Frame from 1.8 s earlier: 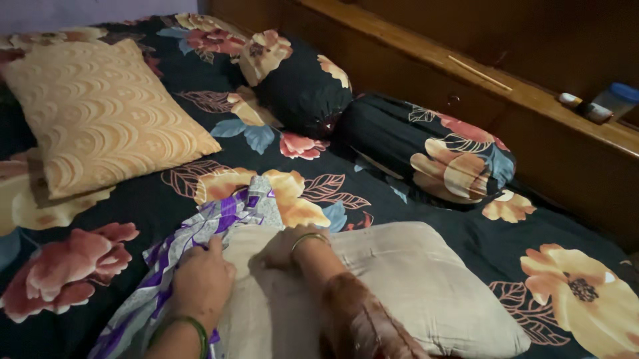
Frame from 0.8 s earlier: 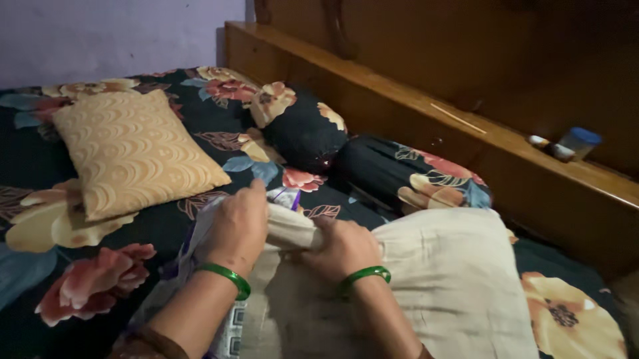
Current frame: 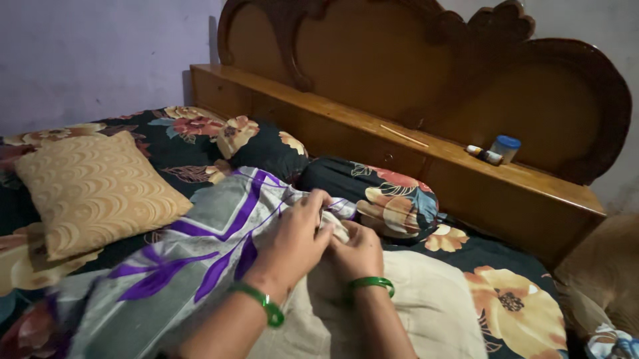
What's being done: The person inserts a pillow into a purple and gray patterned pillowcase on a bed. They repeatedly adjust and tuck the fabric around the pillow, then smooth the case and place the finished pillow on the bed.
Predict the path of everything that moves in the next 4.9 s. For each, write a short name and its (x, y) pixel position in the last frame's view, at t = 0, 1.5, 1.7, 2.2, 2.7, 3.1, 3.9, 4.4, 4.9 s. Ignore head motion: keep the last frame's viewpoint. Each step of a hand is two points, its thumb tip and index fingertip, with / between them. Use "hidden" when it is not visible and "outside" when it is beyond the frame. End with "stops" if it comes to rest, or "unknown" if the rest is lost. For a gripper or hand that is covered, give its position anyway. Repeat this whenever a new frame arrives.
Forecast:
cream pillow: (404, 309) (379, 318) (364, 326) (353, 331) (371, 331) (384, 330) (371, 324) (326, 335) (373, 325)
purple and gray patterned pillowcase: (190, 264) (209, 274) (203, 276) (207, 270) (211, 268) (210, 257) (186, 280) (170, 311) (186, 307)
left hand: (329, 224)/(323, 205) (254, 293)/(251, 280) (253, 291)/(250, 279) (228, 303)/(214, 284) (239, 285)/(230, 294) (305, 246)/(299, 253) (290, 255)/(282, 262) (258, 292)/(245, 277) (276, 283)/(272, 284)
right hand: (325, 230)/(339, 223) (284, 295)/(289, 291) outside/(266, 307) (276, 304)/(278, 302) (293, 280)/(295, 277) (298, 250)/(301, 240) (274, 264)/(271, 248) (276, 291)/(281, 281) (275, 297)/(288, 280)

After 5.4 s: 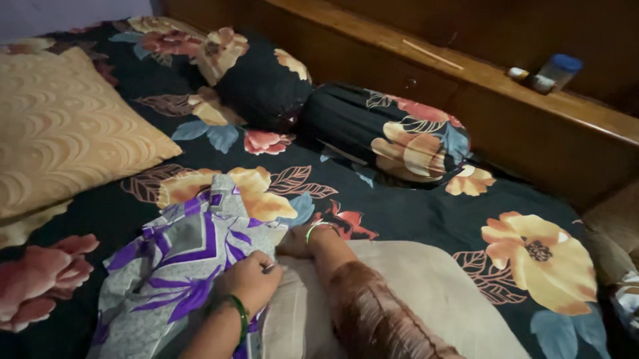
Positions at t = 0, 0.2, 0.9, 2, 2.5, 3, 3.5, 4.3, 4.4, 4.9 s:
cream pillow: (399, 294) (401, 290) (435, 270) (481, 281) (418, 270) (396, 293) (387, 305) (333, 254) (289, 264) (248, 255)
purple and gray patterned pillowcase: (180, 274) (182, 271) (132, 240) (133, 200) (189, 236) (189, 256) (195, 246) (87, 56) outside (165, 43)
left hand: (279, 272)/(268, 270) (279, 270)/(269, 270) (235, 159)/(220, 122) (421, 108)/(403, 98) (273, 221)/(272, 197) (250, 275)/(246, 261) (245, 282)/(225, 278) (337, 66)/(335, 102) (354, 50)/(347, 96) (262, 136)/(209, 92)
right hand: (278, 260)/(297, 241) (278, 262)/(298, 244) (277, 190)/(299, 151) (352, 140)/(364, 114) (308, 179)/(327, 156) (273, 292)/(295, 254) (290, 287)/(290, 271) (311, 118)/(311, 112) (288, 100)/(282, 101) (290, 144)/(290, 120)

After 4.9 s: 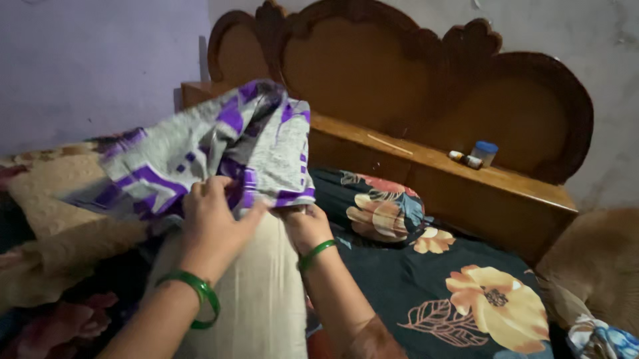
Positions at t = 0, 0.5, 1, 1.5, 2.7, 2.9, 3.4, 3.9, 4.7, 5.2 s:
cream pillow: (250, 289) (247, 312) (230, 325) (253, 342) (256, 347) (248, 339) (221, 331) (236, 280) (208, 320) (226, 330)
purple and gray patterned pillowcase: (220, 155) (235, 171) (212, 185) (254, 225) (253, 237) (251, 228) (250, 219) (282, 164) (185, 245) (178, 257)
left hand: (264, 197)/(237, 176) (323, 192)/(316, 192) (304, 199)/(294, 202) (281, 290)/(285, 244) (275, 291)/(267, 270) (273, 277)/(267, 247) (236, 250)/(242, 226) (252, 174)/(254, 164) (131, 302)/(127, 302) (238, 272)/(237, 256)
right hand: (281, 208)/(281, 192) (277, 206)/(279, 197) (238, 263)/(233, 251) (283, 269)/(279, 258) (271, 271)/(271, 256) (273, 263)/(264, 252) (271, 276)/(258, 268) (274, 274)/(255, 277) (266, 274)/(265, 270) (254, 282)/(255, 285)

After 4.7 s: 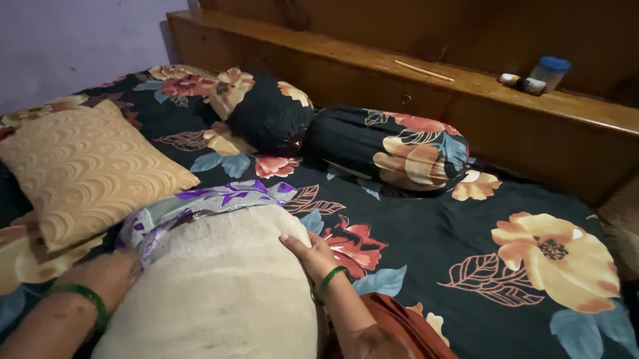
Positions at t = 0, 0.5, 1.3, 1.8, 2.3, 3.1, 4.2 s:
cream pillow: (220, 289) (243, 296) (245, 300) (251, 312) (247, 307) (280, 257) (310, 267)
purple and gray patterned pillowcase: (190, 204) (181, 220) (192, 219) (200, 220) (196, 216) outside (143, 121)
left hand: (136, 269)/(133, 269) (251, 233)/(248, 215) (260, 219)/(267, 215) (263, 243)/(252, 238) (251, 244)/(242, 238) (124, 126)/(82, 108) (297, 165)/(288, 162)
right hand: (281, 238)/(281, 231) (269, 246)/(272, 247) (265, 250)/(265, 243) (281, 245)/(278, 247) (248, 263)/(253, 249) (211, 181)/(178, 142) (295, 169)/(299, 166)

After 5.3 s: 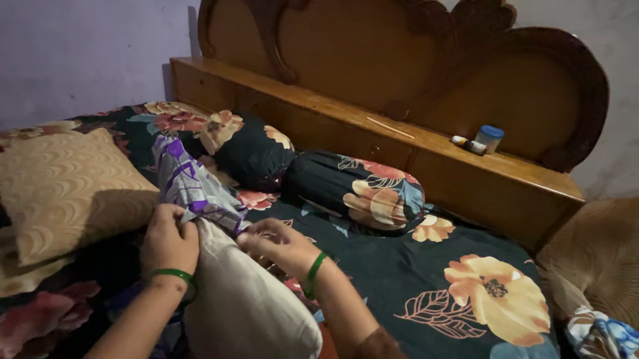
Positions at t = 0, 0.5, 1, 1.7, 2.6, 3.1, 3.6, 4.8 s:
cream pillow: (245, 304) (237, 310) (238, 316) (208, 314) (255, 315) (265, 329) (288, 330) (289, 339)
purple and gray patterned pillowcase: (195, 189) (191, 196) (202, 196) (178, 198) (212, 236) (204, 264) (197, 256) (210, 262)
left hand: (190, 220)/(181, 211) (199, 227)/(190, 219) (229, 241)/(227, 237) (206, 238)/(153, 202) (196, 279)/(188, 263) (162, 326)/(157, 314) (283, 284)/(266, 255) (282, 291)/(281, 272)
right hand: (245, 245)/(252, 234) (254, 233)/(247, 224) (244, 248)/(248, 241) (237, 246)/(232, 238) (312, 265)/(317, 262) (311, 271)/(316, 254) (331, 269)/(314, 272) (300, 260)/(278, 265)

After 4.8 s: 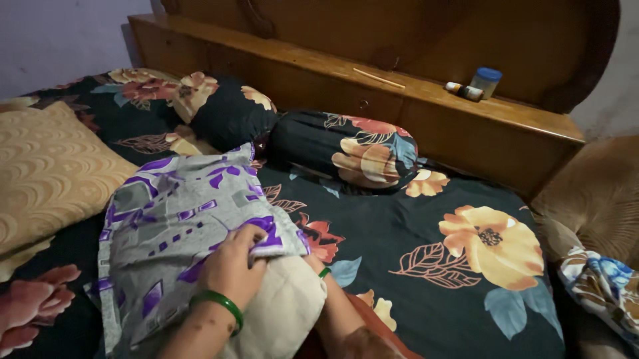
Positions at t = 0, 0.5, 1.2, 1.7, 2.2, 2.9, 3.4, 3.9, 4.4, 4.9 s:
cream pillow: (275, 304) (214, 302) (251, 278) (278, 280) (271, 293) (320, 277) (293, 279) (298, 292) (272, 251) (251, 238)
purple and gray patterned pillowcase: (180, 234) (164, 217) (165, 223) (186, 224) (180, 230) (185, 226) (180, 234) (166, 238) (136, 242) (173, 251)
left hand: (262, 259)/(260, 239) (187, 239)/(181, 225) (199, 269)/(194, 233) (191, 272)/(183, 261) (156, 307)/(158, 277) (224, 274)/(222, 264) (258, 262)/(241, 238) (278, 234)/(272, 223) (200, 191)/(214, 159) (221, 123)/(237, 112)
right hand: (280, 225)/(259, 232) (249, 287)/(240, 234) (317, 225)/(301, 219) (216, 321)/(231, 299) (184, 340)/(201, 319) (238, 264)/(250, 245) (341, 245)/(364, 249) (324, 237)/(314, 237) (297, 235)/(306, 190) (248, 232)/(267, 172)

